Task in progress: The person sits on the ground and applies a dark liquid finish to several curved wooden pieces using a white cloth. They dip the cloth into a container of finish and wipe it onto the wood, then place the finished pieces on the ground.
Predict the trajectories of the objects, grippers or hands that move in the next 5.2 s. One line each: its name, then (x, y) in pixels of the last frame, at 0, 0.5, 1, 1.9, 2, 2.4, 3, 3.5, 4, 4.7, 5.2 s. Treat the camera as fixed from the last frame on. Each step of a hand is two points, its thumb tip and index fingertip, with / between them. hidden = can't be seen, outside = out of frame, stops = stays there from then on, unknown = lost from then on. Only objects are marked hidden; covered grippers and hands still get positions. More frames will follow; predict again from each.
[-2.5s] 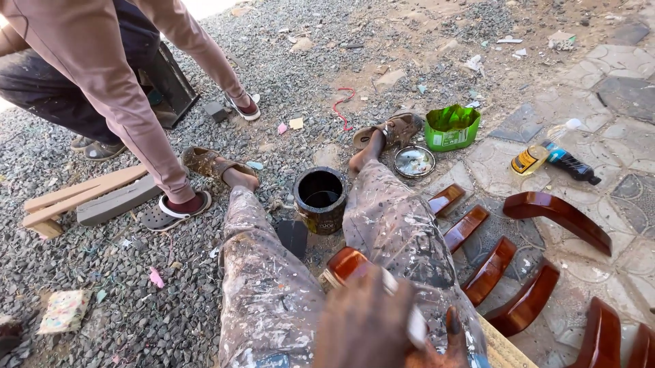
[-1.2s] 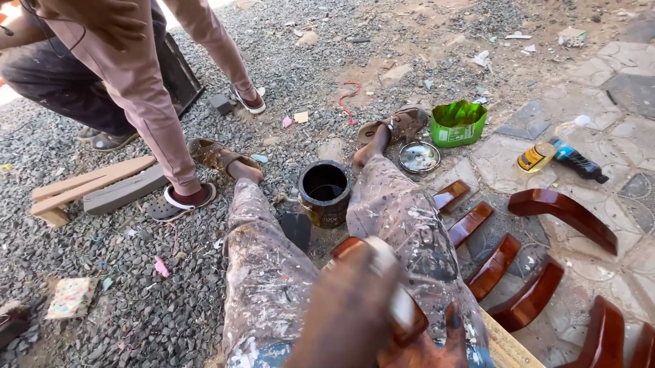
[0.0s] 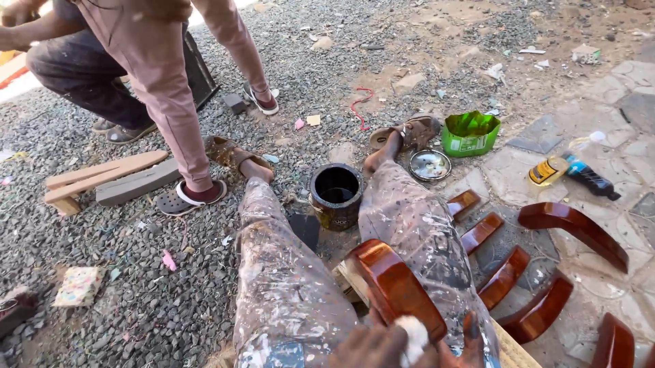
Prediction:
white cloth with dark applicator pad: (411, 337) (331, 265) (373, 312) (333, 272) (327, 297) (289, 309) (433, 319) (497, 339) (497, 342) (419, 329) (407, 325)
curved glossy red-brown wooden piece: (397, 288) (405, 296) (415, 306) (368, 318) (370, 315) (395, 295) (451, 250) (603, 314) (590, 345) (552, 344) (550, 345)
left hand: (416, 342)/(408, 330) (355, 253)/(356, 247) (395, 328)/(398, 315) (353, 268)/(351, 267) (348, 288)/(346, 288) (310, 300)/(312, 294) (431, 326)/(441, 322) (535, 355)/(534, 343) (533, 362)/(523, 350) (425, 347)/(441, 342) (415, 340)/(422, 333)

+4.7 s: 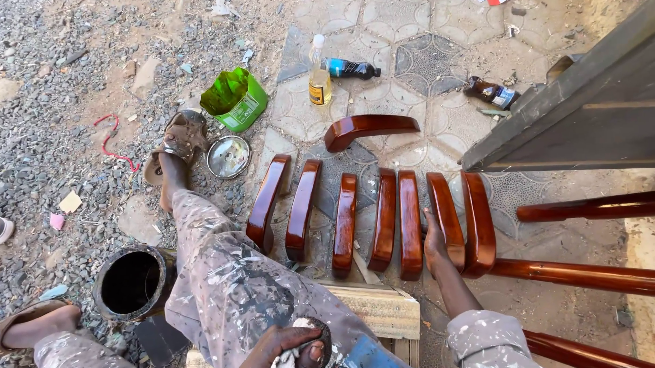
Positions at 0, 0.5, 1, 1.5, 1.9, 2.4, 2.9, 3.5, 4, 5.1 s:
white cloth with dark applicator pad: (299, 346) (292, 345) (280, 343) (273, 343) (271, 344) (265, 345) (258, 347) (256, 352) (255, 352) (252, 339)
left hand: (314, 355)/(323, 336) (306, 351)/(309, 336) (297, 349)/(300, 334) (292, 348)/(293, 332) (290, 349)/(291, 332) (286, 345)/(288, 331) (284, 335)/(280, 328) (279, 341)/(278, 333) (274, 349)/(278, 336) (278, 324)/(278, 318)
right hand: (427, 213)/(424, 209) (424, 206)/(425, 211) (424, 206)/(422, 218) (427, 206)/(427, 220) (426, 210)/(422, 233) (423, 212)/(418, 241) (410, 222)/(432, 235) (397, 221)/(398, 221) (394, 210)/(384, 217) (361, 198)/(352, 198)

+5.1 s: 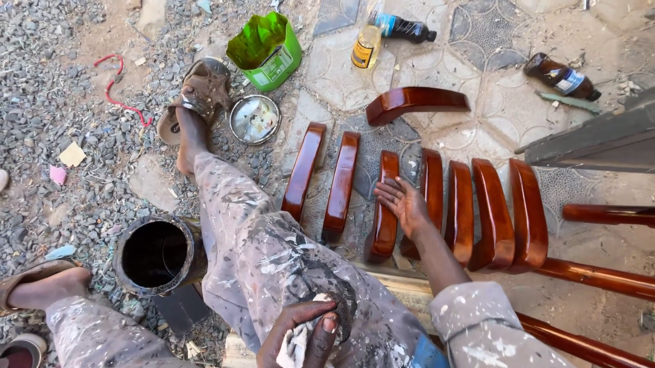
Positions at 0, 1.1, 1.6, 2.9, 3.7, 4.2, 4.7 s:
white cloth with dark applicator pad: (304, 335) (323, 290) (320, 267) (317, 268) (247, 314) (255, 313) (282, 193)
left hand: (333, 321)/(330, 313) (348, 274)/(351, 263) (345, 252)/(347, 243) (338, 255)/(337, 245) (231, 303)/(248, 273) (238, 296)/(260, 262) (267, 181)/(272, 163)
right hand: (401, 180)/(388, 179) (351, 170)/(338, 171) (354, 190)/(338, 192) (363, 195)/(344, 200) (293, 243)/(267, 244) (308, 209)/(288, 210) (305, 162)/(287, 173)

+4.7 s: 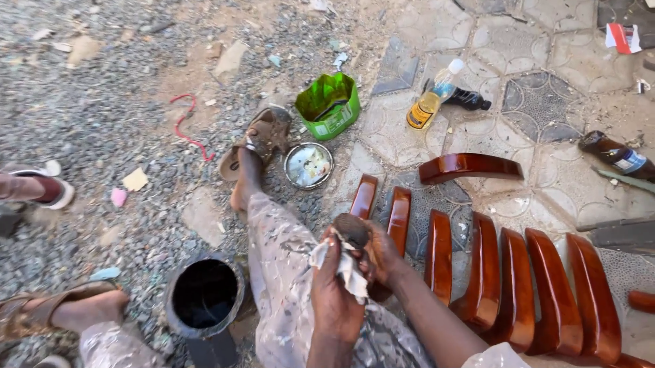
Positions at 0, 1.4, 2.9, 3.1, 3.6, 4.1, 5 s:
white cloth with dark applicator pad: (346, 256) (354, 266) (330, 266) (327, 269) (331, 271) (341, 277) (517, 335)
left hand: (334, 243)/(337, 222) (344, 251)/(349, 232) (321, 254)/(324, 238) (317, 255)/(318, 244) (318, 257)/(326, 252) (334, 262)/(339, 251) (531, 330)/(526, 306)
right hand: (362, 218)/(341, 227) (515, 162)/(501, 149) (611, 329)/(596, 320) outside/(621, 288) (651, 362)/(620, 332) (649, 345)/(611, 324) outside/(597, 348)

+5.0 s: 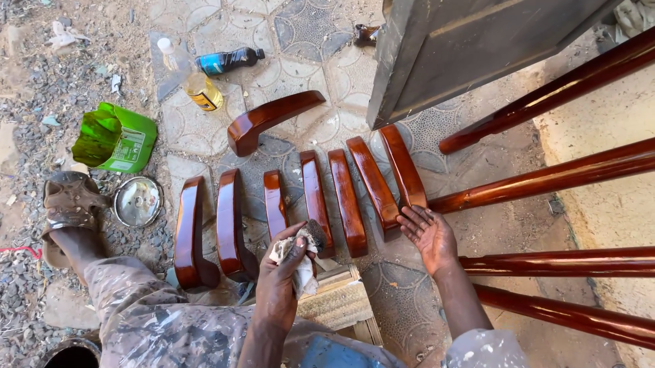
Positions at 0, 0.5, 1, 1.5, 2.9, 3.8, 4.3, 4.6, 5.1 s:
white cloth with dark applicator pad: (300, 254) (291, 257) (290, 260) (287, 264) (284, 266) (280, 265) (276, 270) stops
left hand: (303, 244)/(302, 224) (298, 247)/(300, 227) (295, 249)/(298, 231) (292, 251)/(296, 233) (289, 253)/(293, 235) (286, 254)/(289, 234) (282, 258)/(284, 237) stops
right hand: (430, 211)/(413, 206) (425, 206)/(410, 201) (432, 167)/(431, 160) (407, 167)/(407, 176) (389, 173)/(407, 150) (363, 200)/(371, 170) (377, 233)/(387, 200) (382, 272)/(393, 240) (375, 224)/(372, 213)

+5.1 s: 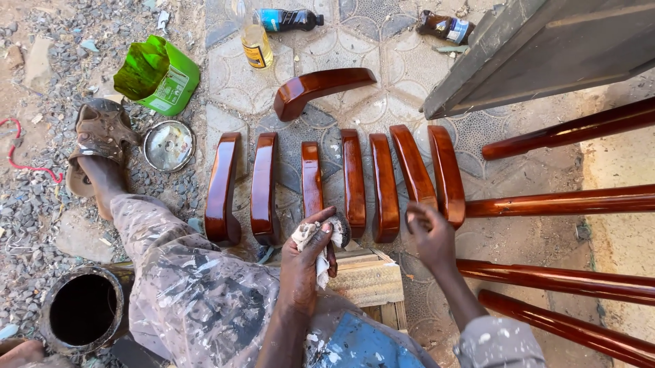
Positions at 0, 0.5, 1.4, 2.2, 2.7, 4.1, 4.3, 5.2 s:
white cloth with dark applicator pad: (318, 240) (316, 234) (305, 226) (302, 232) (273, 247) hidden (129, 274) (100, 310)
curved glossy red-brown wooden piece: (353, 182) (353, 182) (353, 182) (353, 177) (352, 187) (113, 251) (111, 251) (104, 246)
left hand: (328, 228)/(331, 209) (325, 223)/(330, 205) (314, 213)/(317, 198) (310, 219)/(312, 203) (270, 233)/(268, 207) (133, 278)/(139, 277) (132, 279)/(139, 283) (95, 299)/(113, 301)
right hand: (412, 218)/(410, 206) (436, 232)/(424, 227) (367, 151)/(359, 152) (356, 175)/(369, 181) (356, 180)/(360, 179) (123, 234)/(128, 240) (116, 232)/(130, 236) (105, 223)/(112, 232)

